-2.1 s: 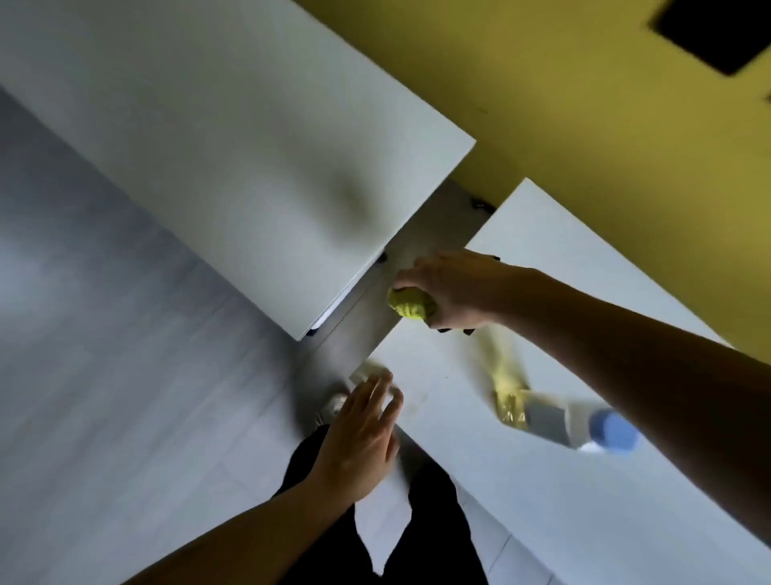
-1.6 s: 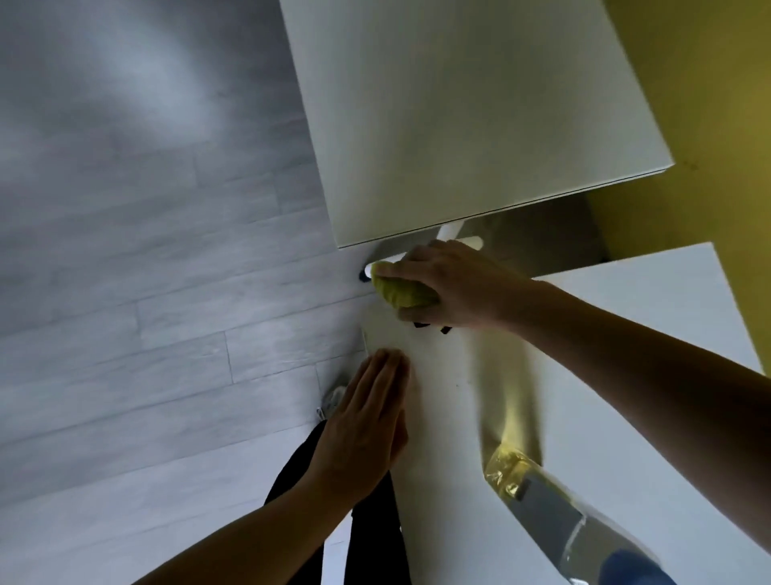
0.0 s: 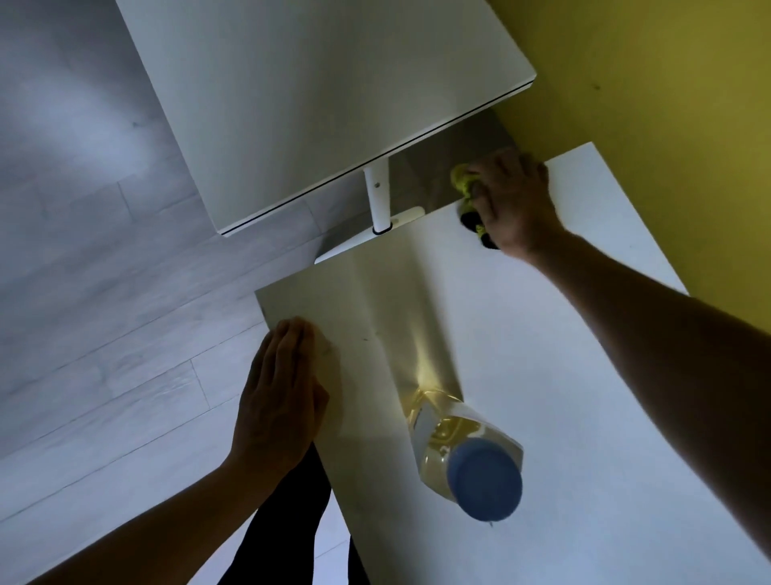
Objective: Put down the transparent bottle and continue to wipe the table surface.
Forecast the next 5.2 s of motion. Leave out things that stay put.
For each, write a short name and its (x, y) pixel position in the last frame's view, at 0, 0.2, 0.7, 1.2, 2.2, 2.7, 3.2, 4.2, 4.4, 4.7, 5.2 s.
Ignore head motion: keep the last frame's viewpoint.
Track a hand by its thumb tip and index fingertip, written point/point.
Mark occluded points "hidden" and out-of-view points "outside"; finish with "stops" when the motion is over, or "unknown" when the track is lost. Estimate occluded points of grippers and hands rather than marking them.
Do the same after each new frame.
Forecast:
yellow-green cloth with black trim: (482, 197) (389, 233) (523, 178) (571, 147) (644, 225) (644, 234) (693, 318) (716, 359) (715, 352) outside outside
left hand: (319, 378)/(302, 328) (325, 361)/(304, 325) (382, 317)/(380, 275) (520, 290)/(547, 245) (515, 285)/(554, 247) (521, 283)/(566, 257) (563, 346)/(614, 340) (585, 363)/(623, 351) (588, 368)/(626, 354) (603, 401)/(617, 355) (684, 569)/(722, 522)
right hand: (473, 190)/(473, 175) (378, 250)/(373, 223) (522, 164)/(519, 156) (566, 139)/(569, 126) (655, 211)/(667, 209) (652, 223)/(664, 219) (707, 299)/(716, 298) (740, 349)/(743, 346) (741, 340)/(744, 336) outside outside

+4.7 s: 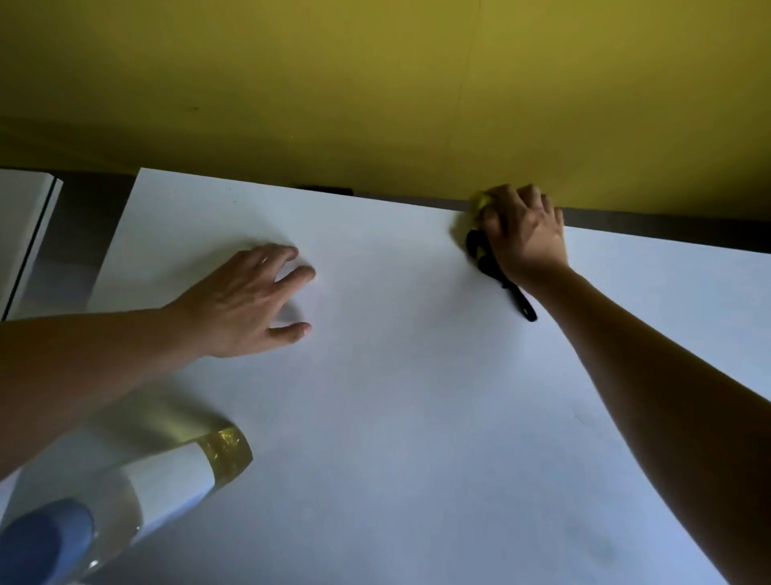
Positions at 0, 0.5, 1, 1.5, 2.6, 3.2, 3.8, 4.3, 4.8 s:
yellow-green cloth with black trim: (494, 224) (441, 215) (632, 243) (452, 219) (509, 233) (726, 258) (713, 256) (766, 266) outside
left hand: (304, 320)/(300, 277) (464, 348)/(454, 294) (464, 343)/(453, 287) (462, 344)/(450, 287) (465, 349)/(453, 288) (590, 366)/(585, 317) (704, 398)/(694, 335) stops
right hand: (491, 211)/(494, 202) (436, 203)/(438, 191) (646, 229)/(638, 222) (445, 205)/(454, 197) (504, 224)/(510, 215) (739, 246)/(731, 241) (717, 242)/(706, 233) (770, 255)/(761, 245) outside

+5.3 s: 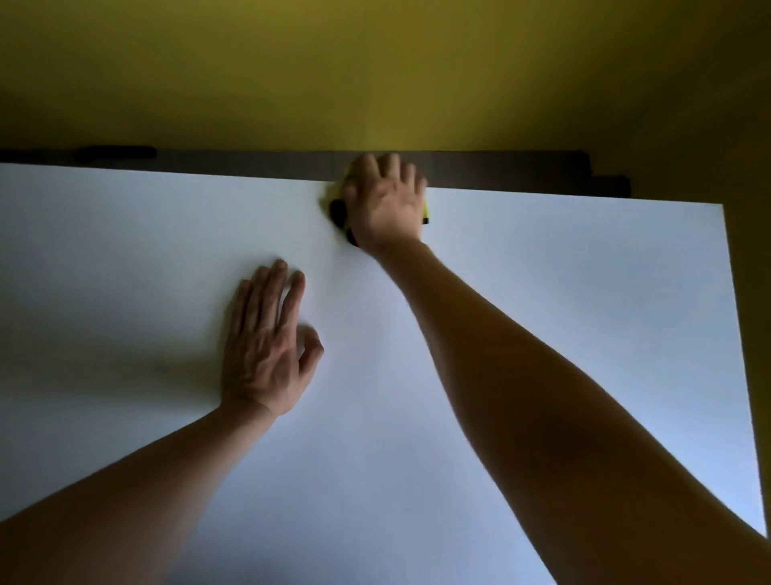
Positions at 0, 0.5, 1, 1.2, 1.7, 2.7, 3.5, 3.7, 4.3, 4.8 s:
yellow-green cloth with black trim: (364, 199) (519, 203) (431, 197) (503, 204) (533, 206) (555, 203) (737, 248) (743, 308) (666, 514) (665, 502)
left hand: (303, 330)/(290, 272) (469, 330)/(471, 279) (477, 327)/(472, 280) (480, 325)/(484, 272) (484, 325)/(484, 273) (565, 328)/(573, 277) (568, 328)/(577, 280) (569, 331)/(575, 283) (506, 538)/(516, 481) (511, 531)/(518, 477)
right hand: (356, 186)/(366, 176) (519, 187)/(520, 181) (423, 183)/(425, 173) (501, 191)/(502, 177) (536, 196)/(535, 183) (551, 192)/(548, 182) (742, 254)/(741, 229) (720, 314)/(732, 289) (638, 537)/(653, 494) (642, 529)/(658, 484)

